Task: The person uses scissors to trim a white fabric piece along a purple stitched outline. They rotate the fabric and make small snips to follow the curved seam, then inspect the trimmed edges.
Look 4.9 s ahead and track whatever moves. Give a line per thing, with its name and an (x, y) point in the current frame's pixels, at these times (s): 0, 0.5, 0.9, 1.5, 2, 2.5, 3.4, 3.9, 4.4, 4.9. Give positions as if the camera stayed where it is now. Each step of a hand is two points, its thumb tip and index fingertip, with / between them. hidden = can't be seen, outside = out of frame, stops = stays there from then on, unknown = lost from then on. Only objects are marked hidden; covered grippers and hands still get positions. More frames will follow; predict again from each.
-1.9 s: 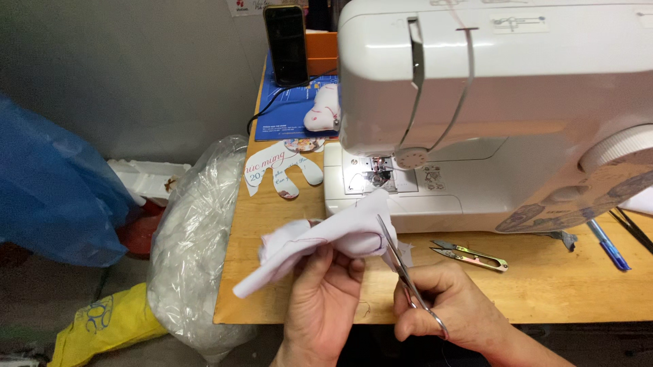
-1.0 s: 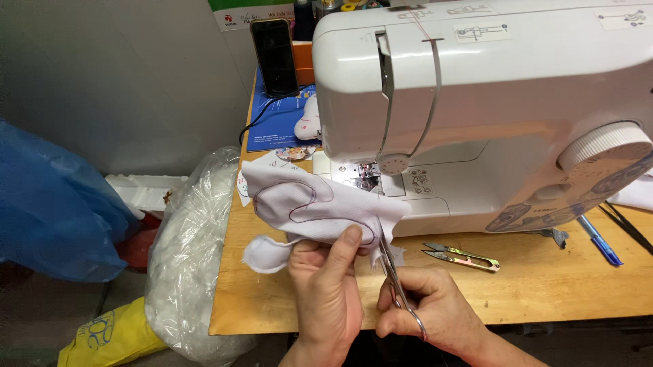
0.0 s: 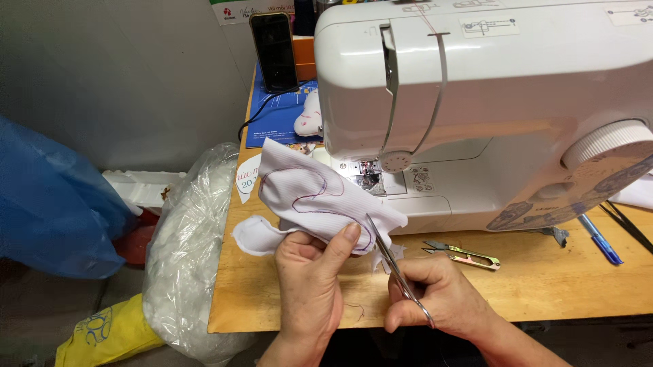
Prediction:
white fabric piece with purple stitching: (318, 200) (325, 196) (329, 199) (332, 201) (336, 207) (341, 212) (345, 217) (351, 215) (343, 220) (346, 226)
left hand: (356, 232)/(346, 227) (360, 237)/(350, 222) (366, 243)/(360, 234) (362, 247)/(357, 241) (368, 254)/(362, 250) (365, 263)/(361, 250) (369, 272)/(368, 254) (367, 243)/(360, 225) (359, 245)/(347, 213) (363, 253)/(347, 224)
right hand: (381, 330)/(405, 313) (388, 333)/(403, 311) (392, 326)/(400, 302) (393, 329)/(413, 310) (400, 329)/(406, 307) (397, 334)/(410, 312) (398, 328)/(424, 304) (394, 326)/(407, 307) (392, 329)/(412, 308) (403, 339)/(403, 310)

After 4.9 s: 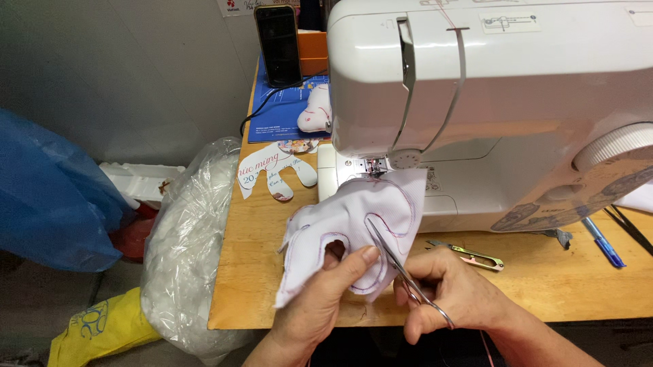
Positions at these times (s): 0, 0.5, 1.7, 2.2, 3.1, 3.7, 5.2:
white fabric piece with purple stitching: (355, 224) (355, 226) (354, 228) (352, 227) (365, 251) (357, 267) (360, 276)
left hand: (372, 252)/(356, 222) (375, 256)/(363, 217) (363, 242)/(321, 186) (356, 245)/(308, 194) (357, 250)/(344, 230) (358, 257)/(342, 240) (368, 265)/(338, 262)
right hand: (410, 340)/(409, 310) (407, 332)/(418, 311) (410, 336)/(386, 303) (414, 323)/(380, 302) (415, 346)/(430, 318) (415, 338)/(437, 312) (410, 344)/(427, 317)

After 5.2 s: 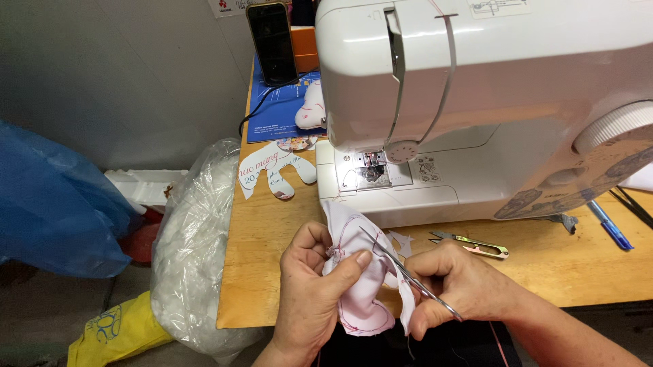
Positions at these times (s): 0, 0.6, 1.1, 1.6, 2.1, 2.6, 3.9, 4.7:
white fabric piece with purple stitching: (360, 270) (362, 269) (368, 263) (367, 263) (365, 258) (376, 252) stops
left hand: (368, 259)/(337, 258) (322, 232)/(370, 242) (339, 242)/(334, 248) (338, 251)/(335, 263) (326, 235)/(350, 238) (375, 236)/(370, 220) (378, 246)/(367, 217) (351, 234)/(355, 230)
right hand: (413, 336)/(430, 309) (408, 340)/(418, 318) (414, 327)/(425, 311) (409, 323)/(416, 311) (401, 326)/(431, 305) (404, 326)/(430, 305) (405, 324)/(423, 307) (425, 331)/(421, 314)

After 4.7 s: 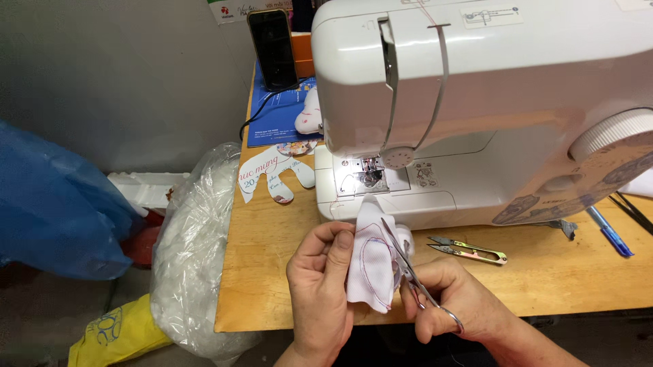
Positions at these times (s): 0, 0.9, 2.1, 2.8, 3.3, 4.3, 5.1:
white fabric piece with purple stitching: (371, 255) (371, 256) (356, 280) (361, 281) (353, 280) (347, 271) (359, 247)
left hand: (347, 240)/(351, 236) (374, 261)/(352, 223) (352, 255)/(339, 210) (360, 255)/(345, 207) (354, 244)/(344, 199) (358, 245)/(350, 196) (343, 227)/(335, 197)
right hand: (420, 339)/(417, 321) (423, 330)/(412, 313) (414, 340)/(421, 323) (418, 326)/(424, 314) (419, 331)/(431, 316) (420, 320)/(435, 306) (418, 316)/(431, 307)

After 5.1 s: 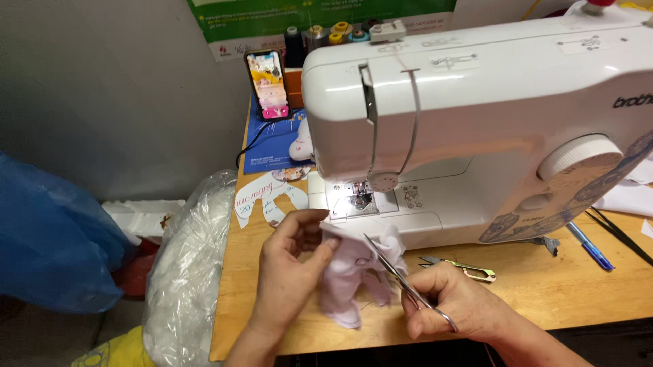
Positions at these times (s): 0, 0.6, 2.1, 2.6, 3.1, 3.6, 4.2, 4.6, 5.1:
white fabric piece with purple stitching: (352, 267) (350, 272) (349, 270) (346, 275) (345, 275) (345, 276) (336, 279) (338, 284) (339, 285)
metal scissors: (404, 283) (410, 282) (412, 286) (413, 286) (415, 288) (413, 286) (411, 288) (416, 292) (417, 293)
left hand: (336, 248)/(328, 220) (337, 265)/(336, 249) (372, 268)/(373, 245) (369, 265)/(373, 245) (367, 256)/(380, 246) (365, 256)/(377, 246) (360, 261)/(362, 249) (369, 268)/(375, 248) (372, 268)/(377, 255)
right hand: (410, 333)/(424, 325) (423, 332)/(421, 327) (414, 344)/(411, 323) (421, 346)/(409, 322) (421, 352)/(411, 317) (413, 348)/(416, 318) (408, 350)/(423, 323) (414, 354)/(425, 316) (412, 359)/(432, 315)

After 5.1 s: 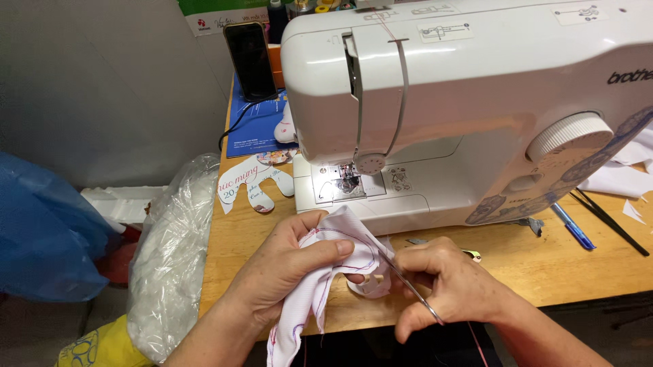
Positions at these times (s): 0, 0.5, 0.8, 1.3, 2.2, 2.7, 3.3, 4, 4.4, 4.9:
white fabric piece with purple stitching: (321, 270) (322, 268) (324, 277) (328, 282) (331, 291) (332, 292) (332, 281) stops
metal scissors: (402, 276) (405, 276) (412, 288) (406, 286) (406, 287) (408, 289) (400, 281) stops
left hand: (355, 252)/(361, 240) (352, 254)/(356, 237) (357, 260)/(360, 250) (361, 270)/(366, 256) (367, 283)/(355, 273) (373, 286)/(358, 279) (338, 281)/(327, 262) (344, 283)/(338, 257) (342, 283)/(334, 250) (350, 286)/(345, 248)
right hand: (396, 342)/(416, 297) (401, 334)/(418, 306) (418, 352)/(421, 315) (405, 345)/(423, 312) (414, 348)/(426, 317) (416, 356)/(424, 321) (400, 335)/(421, 311) (407, 346)/(415, 313) (411, 343)/(426, 309) (408, 344)/(421, 306)

